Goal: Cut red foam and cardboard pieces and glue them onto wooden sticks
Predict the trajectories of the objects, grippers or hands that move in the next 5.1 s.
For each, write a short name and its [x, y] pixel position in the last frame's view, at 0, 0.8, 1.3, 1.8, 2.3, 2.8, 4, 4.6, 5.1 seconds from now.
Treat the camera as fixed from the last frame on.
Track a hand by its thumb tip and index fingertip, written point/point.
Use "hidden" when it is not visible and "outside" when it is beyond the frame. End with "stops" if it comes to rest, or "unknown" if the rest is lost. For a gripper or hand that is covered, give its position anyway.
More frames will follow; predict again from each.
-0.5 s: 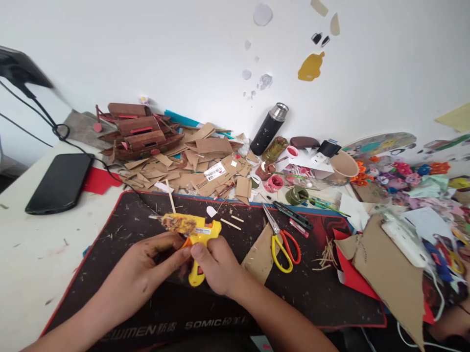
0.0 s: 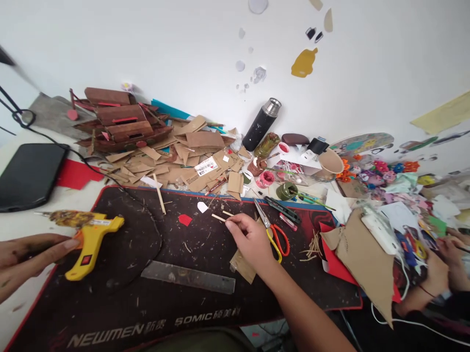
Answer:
yellow hot glue gun: [156, 231] [123, 237] stops
flat wooden stick: [221, 219] [215, 222] [204, 235] [202, 227] [214, 215] stops
small red foam piece: [185, 220] [185, 220] [185, 220] [186, 219] [186, 221] [186, 221] [192, 218] [195, 210] [195, 210]
right hand: [227, 222]/[225, 225] [202, 228]/[207, 233] [199, 239]/[200, 241] [203, 238]/[204, 240] [213, 223]/[216, 226] [212, 220]/[216, 221] stops

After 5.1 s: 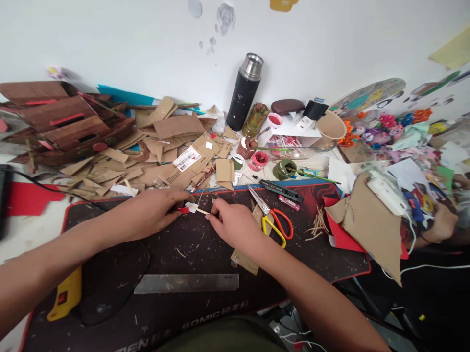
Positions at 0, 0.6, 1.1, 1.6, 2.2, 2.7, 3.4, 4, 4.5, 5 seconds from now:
left hand: [181, 209]/[195, 204] [179, 202]/[183, 199] [181, 197]/[184, 205] [184, 199]/[187, 204] [189, 200]/[189, 204] [188, 208]/[189, 208] [190, 206]/[193, 209] [190, 203]/[190, 213] unknown

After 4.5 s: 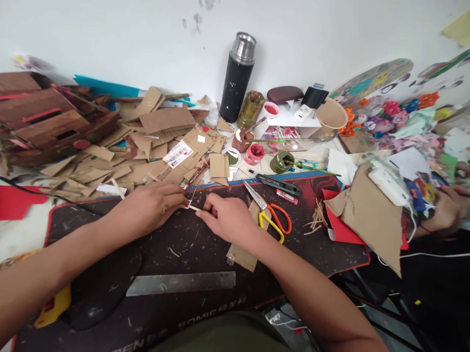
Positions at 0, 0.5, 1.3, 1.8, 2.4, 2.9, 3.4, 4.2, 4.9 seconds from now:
flat wooden stick: [195, 208] [195, 208] [196, 207] [195, 207] [195, 208] [194, 208] [195, 202] [198, 174] [184, 169]
small red foam piece: hidden [186, 206] [186, 202] [185, 203] [185, 203] [185, 209] [181, 204] [192, 190] [185, 190]
right hand: [198, 213]/[206, 212] [199, 211]/[204, 211] [203, 210]/[205, 208] [202, 211]/[204, 208] [203, 210]/[204, 209] [203, 207]/[204, 206] [206, 202]/[206, 203] [191, 192]/[196, 193] [183, 186]/[188, 189]

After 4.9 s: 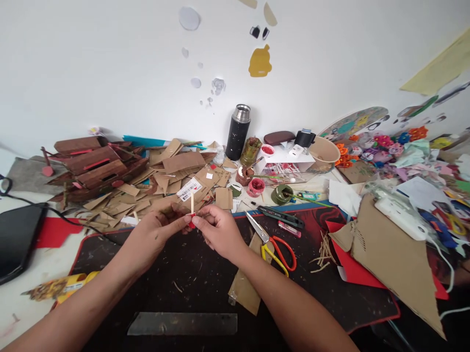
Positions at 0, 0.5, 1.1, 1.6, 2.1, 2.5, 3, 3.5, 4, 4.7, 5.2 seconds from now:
flat wooden stick: [192, 203] [188, 207] [190, 209] [207, 199] [207, 201] [206, 203] [207, 204] [205, 207] [197, 214] [197, 214] [201, 210]
small red foam piece: [192, 222] [192, 228] [196, 229] [207, 215] [204, 218] [204, 219] [204, 220] [203, 223] [197, 232] [196, 232] [198, 226]
small white cardboard piece: hidden hidden hidden [204, 212] hidden hidden hidden hidden [194, 230] hidden hidden
left hand: [195, 214]/[190, 220] [203, 214]/[190, 224] [206, 217]/[194, 225] [215, 226]/[209, 220] [212, 226]/[205, 216] [213, 226]/[202, 219] [206, 236]/[201, 208] [172, 250]/[183, 245] [186, 219]/[187, 222] [200, 237]/[193, 240] [209, 233]/[201, 230]
right hand: [191, 219]/[195, 221] [191, 226]/[198, 228] [193, 226]/[199, 229] [205, 212]/[212, 217] [204, 214]/[210, 219] [203, 217]/[208, 220] [204, 216]/[210, 220] [201, 221]/[209, 225] [195, 229]/[203, 231] [195, 228]/[204, 233] [198, 224]/[205, 227]

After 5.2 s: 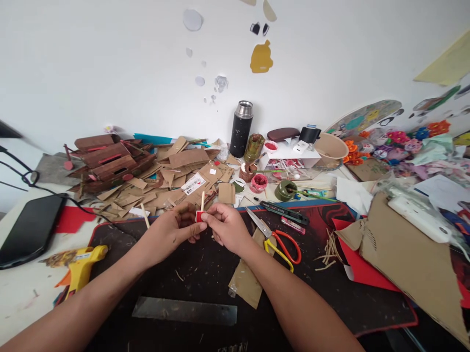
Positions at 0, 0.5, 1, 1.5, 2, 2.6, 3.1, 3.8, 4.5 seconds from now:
flat wooden stick: [203, 201] [205, 214] [208, 216] [204, 214] [202, 215] [202, 215] hidden hidden hidden
small red foam piece: [200, 217] [191, 215] [193, 209] [195, 210] [193, 213] [193, 212] [195, 215] [195, 223] [197, 216]
left hand: [210, 222]/[203, 221] [196, 216]/[189, 223] [198, 208]/[187, 220] [201, 208]/[189, 222] [199, 214]/[185, 226] [196, 212]/[185, 222] [201, 215]/[191, 226] [203, 215]/[194, 225] [197, 215]/[196, 217]
right hand: [199, 215]/[207, 219] [208, 204]/[211, 209] [199, 218]/[200, 226] [201, 213]/[201, 225] [199, 216]/[200, 228] [199, 216]/[201, 226] [200, 215]/[202, 224] [197, 221]/[199, 231] [198, 219]/[200, 222]

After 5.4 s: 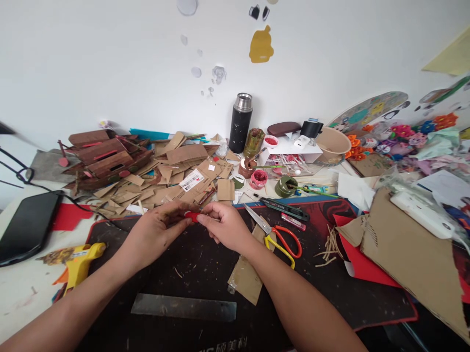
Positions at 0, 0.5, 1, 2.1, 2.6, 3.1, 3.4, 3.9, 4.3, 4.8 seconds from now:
left hand: [195, 219]/[198, 213] [195, 216]/[189, 223] [200, 217]/[197, 221] [201, 222]/[198, 218] [202, 218]/[199, 219] [198, 215]/[197, 219] [200, 216]/[197, 220] [194, 223]/[193, 222] [196, 223]/[196, 220] [200, 223]/[197, 224]

